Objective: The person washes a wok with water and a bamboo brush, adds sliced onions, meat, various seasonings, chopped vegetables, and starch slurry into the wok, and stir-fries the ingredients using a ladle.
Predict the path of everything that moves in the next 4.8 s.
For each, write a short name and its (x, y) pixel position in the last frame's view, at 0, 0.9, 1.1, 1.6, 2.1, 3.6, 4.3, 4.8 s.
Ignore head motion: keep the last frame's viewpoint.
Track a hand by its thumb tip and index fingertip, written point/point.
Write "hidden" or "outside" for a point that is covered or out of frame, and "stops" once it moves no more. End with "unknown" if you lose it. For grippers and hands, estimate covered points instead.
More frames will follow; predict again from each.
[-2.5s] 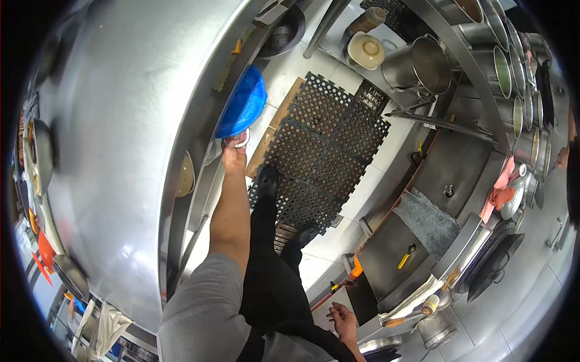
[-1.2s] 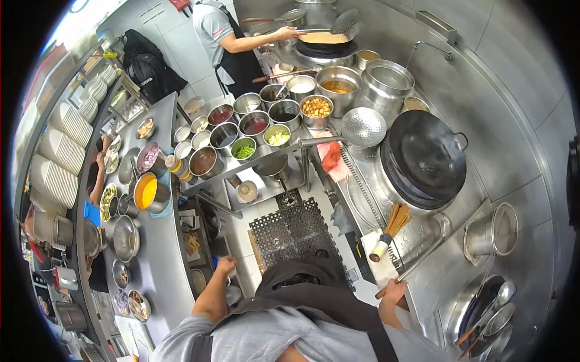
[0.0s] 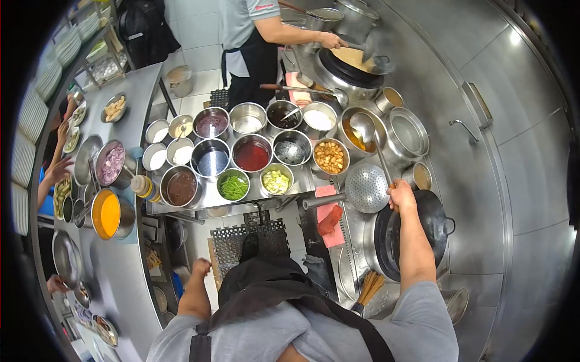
long steel ladle with wooden handle: (380, 158) (425, 253) (427, 268) (412, 263) (400, 255) (400, 267) (393, 196) (378, 162)
handful of sliced red onion: hidden hidden hidden hidden hidden (110, 156) (95, 160) (112, 172)
left hand: (210, 263)/(209, 264) (208, 302)/(211, 300) (211, 302)/(214, 301) (178, 262)/(179, 262) (99, 182)/(98, 177) (111, 156)/(111, 148) (94, 146)/(96, 143) (108, 162)/(112, 155)
right hand: (390, 189)/(390, 185) (412, 287)/(412, 282) (408, 299)/(414, 291) (386, 286)/(396, 278) (374, 281)/(386, 272) (370, 297)/(386, 289) (375, 235)/(385, 224) (380, 188)/(381, 182)

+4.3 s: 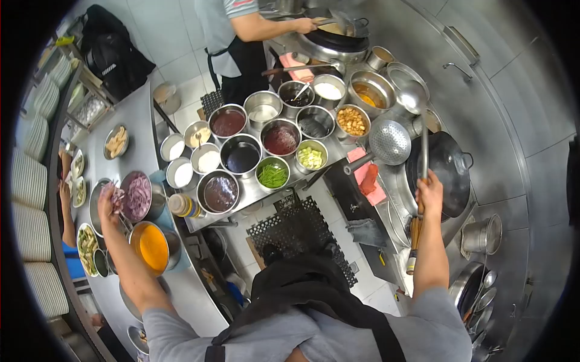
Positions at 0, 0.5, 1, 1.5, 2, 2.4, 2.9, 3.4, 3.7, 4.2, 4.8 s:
long steel ladle with wooden handle: (424, 140) (400, 115) (450, 148) (472, 211) (457, 221) (463, 207) (464, 207) (449, 224) hidden hidden hidden
handful of sliced red onion: (117, 199) (152, 198) (405, 159) (460, 186) (463, 184) (455, 183) (444, 184) (446, 188) (444, 185) (441, 182) (438, 179)
left hand: (112, 184)/(113, 180) (148, 187)/(148, 180) (416, 160)/(411, 154) (470, 169)/(471, 166) (457, 170)/(460, 167) (318, 248)/(313, 246) (288, 263)/(288, 262) (266, 295)/(265, 292) (260, 308)/(254, 304) outside outside
right hand: (419, 178)/(424, 167) (408, 137)/(406, 132) (453, 179)/(448, 170) (463, 244)/(466, 237) (453, 265)/(459, 253) (452, 240)/(458, 229) (450, 241)/(456, 230) (444, 261)/(449, 250) (429, 243)/(434, 235) (400, 221)/(403, 210) (400, 220)/(402, 209)

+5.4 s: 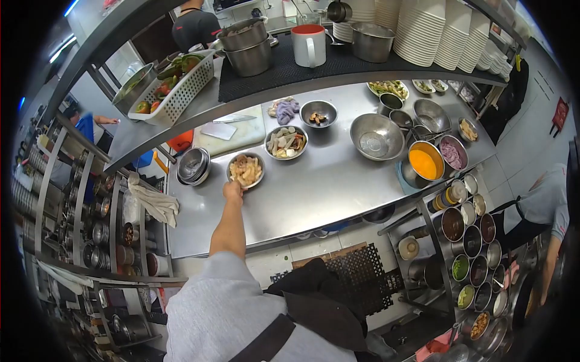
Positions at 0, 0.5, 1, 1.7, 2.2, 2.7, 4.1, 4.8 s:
long steel ladle with wooden handle: hidden hidden outside outside outside outside (474, 297) (485, 315)
small steel meat bowl: (246, 170) (356, 225) (441, 332) outside hidden outside (339, 184) (339, 184)
portion of sliced meat: (245, 170) (348, 218) (438, 313) outside outside stops
sauce bottle with yellow label: (449, 196) (449, 196) hidden hidden hidden hidden (448, 195) (482, 195)
left hand: (237, 177)/(237, 178) (340, 228)/(342, 224) (436, 324)/(439, 322) outside outside outside (445, 205)/(443, 183) (477, 207)/(482, 187)
right hand: (418, 361)/outside outside outside outside outside outside (454, 318)/(458, 316) (462, 340)/(463, 334)

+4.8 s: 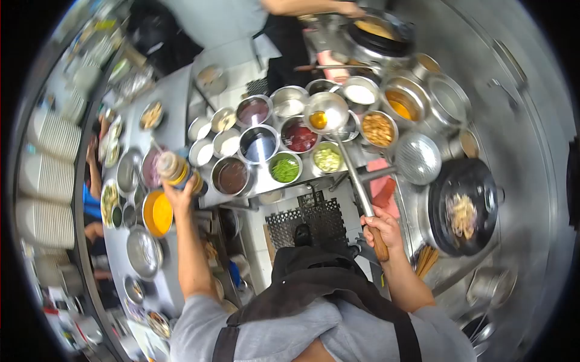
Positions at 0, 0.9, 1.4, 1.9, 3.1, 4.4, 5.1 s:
long steel ladle with wooden handle: (350, 167) (475, 248) (473, 246) (465, 227) (353, 163) (461, 232) (429, 285)
sauce bottle with yellow label: (178, 172) (466, 199) (459, 196) (368, 197) (196, 189) stops
left hand: (194, 176)/(172, 164) (462, 205)/(471, 193) (455, 205)/(459, 186) (378, 211)/(365, 177) (206, 188)/(185, 185) (208, 294)/(192, 290) (211, 293)/(195, 289)
right hand: (369, 217)/(364, 207) (453, 280)/(457, 271) (449, 285)/(457, 276) (437, 267)/(446, 258) (357, 204)/(361, 188) (448, 272)/(453, 255) (404, 324)/(412, 311)

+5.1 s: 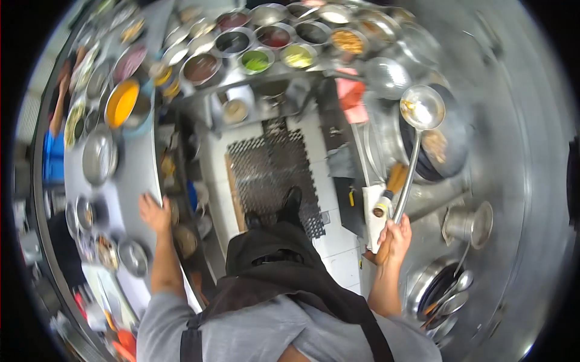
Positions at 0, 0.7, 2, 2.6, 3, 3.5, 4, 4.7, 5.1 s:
long steel ladle with wooden handle: (412, 167) (279, 96) (353, 141) (458, 173) (471, 175) (304, 148) (274, 94) (283, 106) (317, 135)
right hand: (390, 218)/(396, 205) (281, 107)/(284, 105) (389, 177)/(373, 170) (456, 200)/(454, 192) (448, 219)/(462, 207) (313, 176)/(316, 166) (276, 106)/(280, 104) (292, 116)/(292, 114) (354, 162)/(343, 157)

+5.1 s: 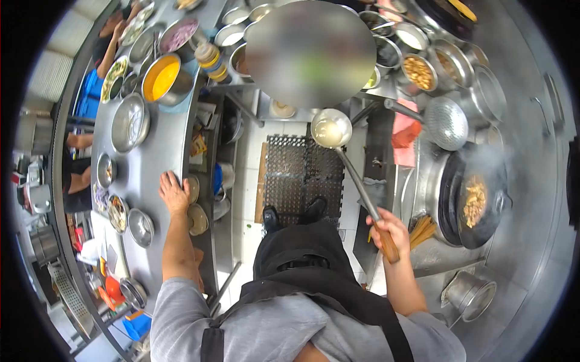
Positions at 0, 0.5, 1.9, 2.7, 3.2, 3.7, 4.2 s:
long steel ladle with wooden handle: (354, 176) (478, 234) (322, 58) (343, 46) (328, 51) (385, 57) (466, 219)
left hand: (185, 178)/(169, 169) (278, 199)/(277, 186) (233, 168)/(232, 165) (244, 137)/(242, 133) (241, 129)/(240, 124) (242, 139)/(242, 137) (276, 118)/(281, 114)
right hand: (382, 220)/(373, 207) (460, 292)/(465, 272) (336, 97)/(341, 82) (356, 94)/(360, 83) (337, 94)/(343, 81) (396, 121)/(391, 107) (438, 238)/(451, 235)

